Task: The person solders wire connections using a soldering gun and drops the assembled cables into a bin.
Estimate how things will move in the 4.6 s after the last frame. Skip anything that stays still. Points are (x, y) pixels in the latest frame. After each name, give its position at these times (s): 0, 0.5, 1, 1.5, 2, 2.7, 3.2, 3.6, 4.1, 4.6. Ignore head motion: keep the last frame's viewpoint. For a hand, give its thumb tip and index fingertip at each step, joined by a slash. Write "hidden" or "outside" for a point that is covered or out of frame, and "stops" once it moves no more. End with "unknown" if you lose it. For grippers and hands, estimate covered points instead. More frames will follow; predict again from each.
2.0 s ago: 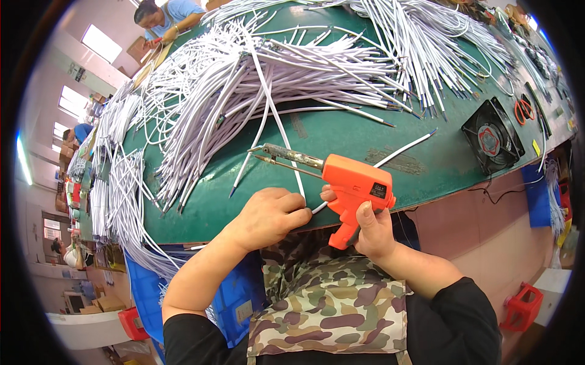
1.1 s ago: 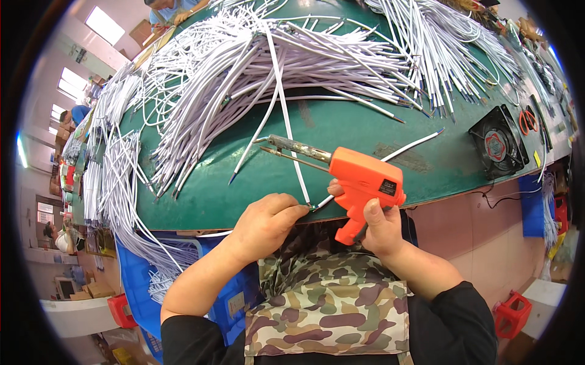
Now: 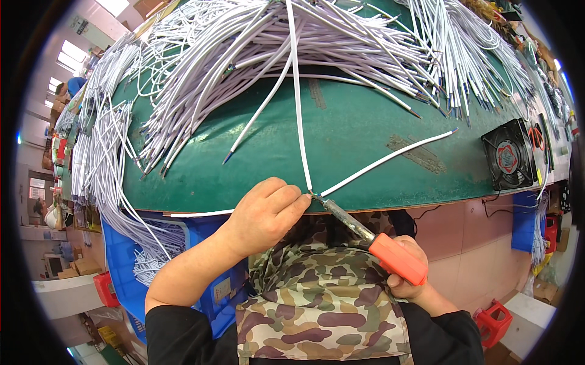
orange soldering gun: (385, 249) (382, 249) (400, 252) (442, 235) (492, 222) (534, 226) (374, 142) (363, 153) (404, 188) (408, 194)
white three-branch cable: (314, 194) (314, 195) (314, 196) (325, 186) (92, 230) (252, 111) (324, 170) (323, 174) (325, 176) (326, 178)
left hand: (295, 208)/(307, 197) (294, 209)/(307, 197) (293, 209)/(305, 199) (295, 200)/(316, 179) (99, 281)/(104, 270) (238, 111)/(235, 112) (316, 184)/(325, 174) (311, 180)/(309, 162) (314, 180)/(311, 174) (315, 179)/(314, 174)
right hand: (378, 286)/(390, 245) (376, 289)/(390, 245) (392, 289)/(406, 244) (437, 272)/(427, 246) (487, 258)/(477, 226) (517, 283)/(518, 217) (401, 190)/(363, 144) (386, 204)/(361, 156) (419, 237)/(396, 182) (423, 242)/(397, 191)

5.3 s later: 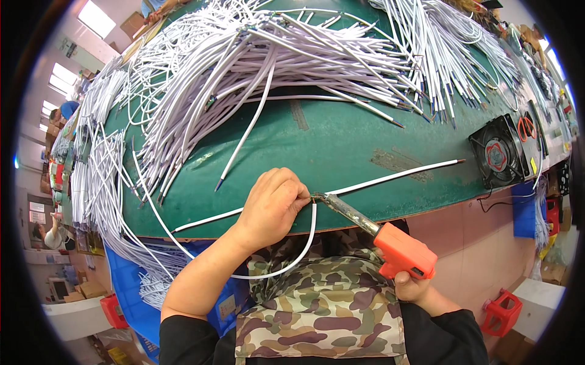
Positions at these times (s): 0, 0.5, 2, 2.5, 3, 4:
orange soldering gun: (390, 241) (385, 244) (418, 245) (504, 227) (484, 201) (447, 181)
white three-branch cable: (314, 198) hidden (313, 198) hidden (39, 194) (103, 126)
right hand: (396, 279)/(387, 260) (385, 285)/(386, 242) (419, 287)/(408, 259) (497, 277)/(487, 222) (484, 251)/(467, 200) (437, 229)/(442, 181)

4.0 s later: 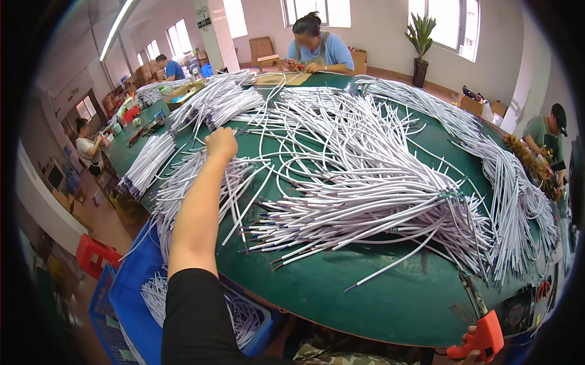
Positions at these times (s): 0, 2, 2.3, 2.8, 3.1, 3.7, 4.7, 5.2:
orange soldering gun: (488, 327) (482, 335) (484, 337) (486, 343) (494, 345) (506, 356) (447, 319) (443, 321)
white three-branch cable: hidden hidden hidden hidden (433, 164) (411, 318) (392, 316) (393, 315)
left hand: (236, 137)/(228, 134) (221, 185)/(222, 156) (216, 188)/(233, 173) (425, 202)/(434, 183) (432, 168)/(437, 160) (413, 324)/(408, 322) (385, 321)/(387, 311) (391, 323)/(386, 321)
right hand: (475, 351)/(483, 326) (472, 360)/(471, 343) (477, 360)/(474, 344) outside/(485, 342) outside/(490, 343) unknown

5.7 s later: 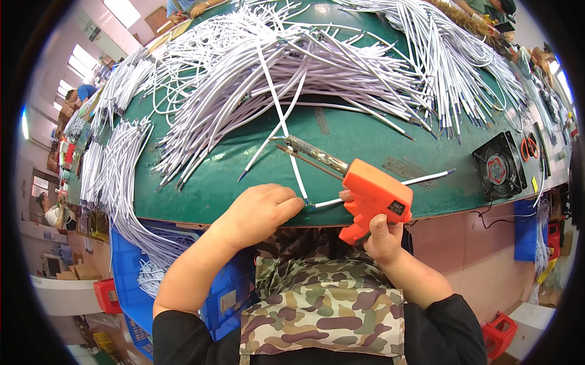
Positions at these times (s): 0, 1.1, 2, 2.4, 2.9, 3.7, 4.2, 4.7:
orange soldering gun: (363, 180) (374, 178) (403, 232) (389, 250) (379, 261) (375, 258) (374, 260) (385, 260)
left hand: (285, 207)/(294, 201) (304, 212)/(306, 206) (289, 227)/(302, 219) (292, 226)/(304, 213) stops
right hand: (378, 222)/(360, 186) (387, 219)/(370, 180) (409, 265)/(389, 237) (391, 286)/(382, 254) (384, 293)/(384, 257) (378, 291)/(386, 249) (376, 293)/(386, 249) (381, 295)/(394, 250)

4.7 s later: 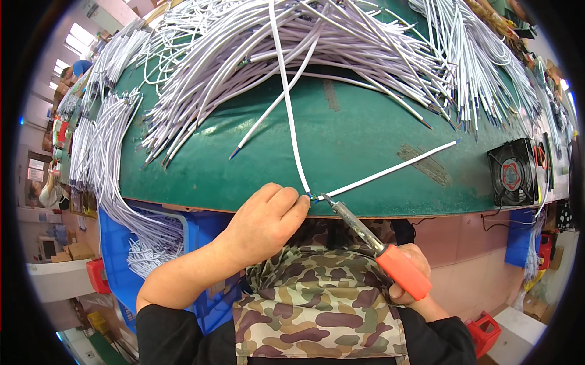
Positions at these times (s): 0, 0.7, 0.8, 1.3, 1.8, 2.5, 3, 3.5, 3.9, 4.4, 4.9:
orange soldering gun: (391, 260) (443, 249) (456, 245) (537, 260) (475, 209) (375, 177) (393, 174) (417, 222) (406, 242) (397, 245) (393, 247)
white three-branch cable: (312, 198) (289, 210) (267, 223) (115, 192) (349, 175) (334, 196) (332, 183) (333, 188) stops
left hand: (288, 219)/(304, 201) (285, 220)/(301, 192) (274, 232)/(283, 211) (89, 183)/(109, 181) (344, 170)/(353, 181) (299, 209)/(298, 190) (316, 191)/(322, 184) (321, 188)/(320, 183) (321, 194)/(322, 188) (319, 195)/(324, 187) unknown
right hand: (382, 298)/(402, 251) (427, 286)/(432, 252) (448, 281)/(440, 259) (521, 301)/(522, 243) (479, 272)/(452, 195) (393, 227)/(364, 176) (420, 232)/(372, 176) (426, 270)/(402, 223) (410, 284)/(397, 246) (394, 287)/(400, 245) (394, 289)/(389, 261)

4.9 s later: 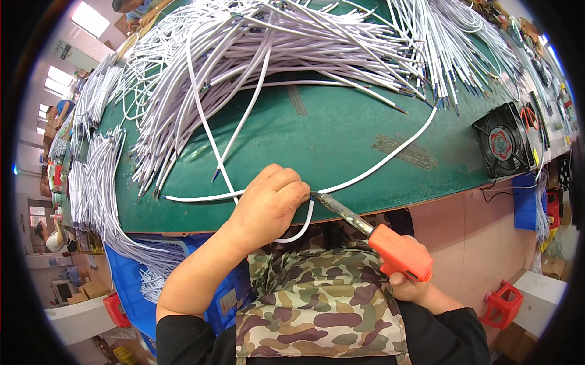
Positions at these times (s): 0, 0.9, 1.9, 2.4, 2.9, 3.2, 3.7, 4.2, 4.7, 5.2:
orange soldering gun: (385, 241) (412, 242) (500, 204) (489, 196) (486, 202) (481, 200) (513, 225) (545, 256) (556, 264) (363, 170)
white three-branch cable: (312, 194) (312, 193) (55, 201) hidden (118, 124) hidden hidden hidden hidden hidden
white three-branch cable: hidden hidden hidden hidden hidden hidden outside (318, 202) (288, 178) (299, 199)
right hand: (390, 283)/(385, 254) (413, 284)/(402, 257) (499, 251)/(484, 200) (489, 250)/(475, 197) (485, 255)/(476, 196) (482, 254)/(472, 197) (504, 274)/(500, 219) (523, 306)/(536, 232) (525, 323)/(549, 240) (399, 218)/(357, 168)

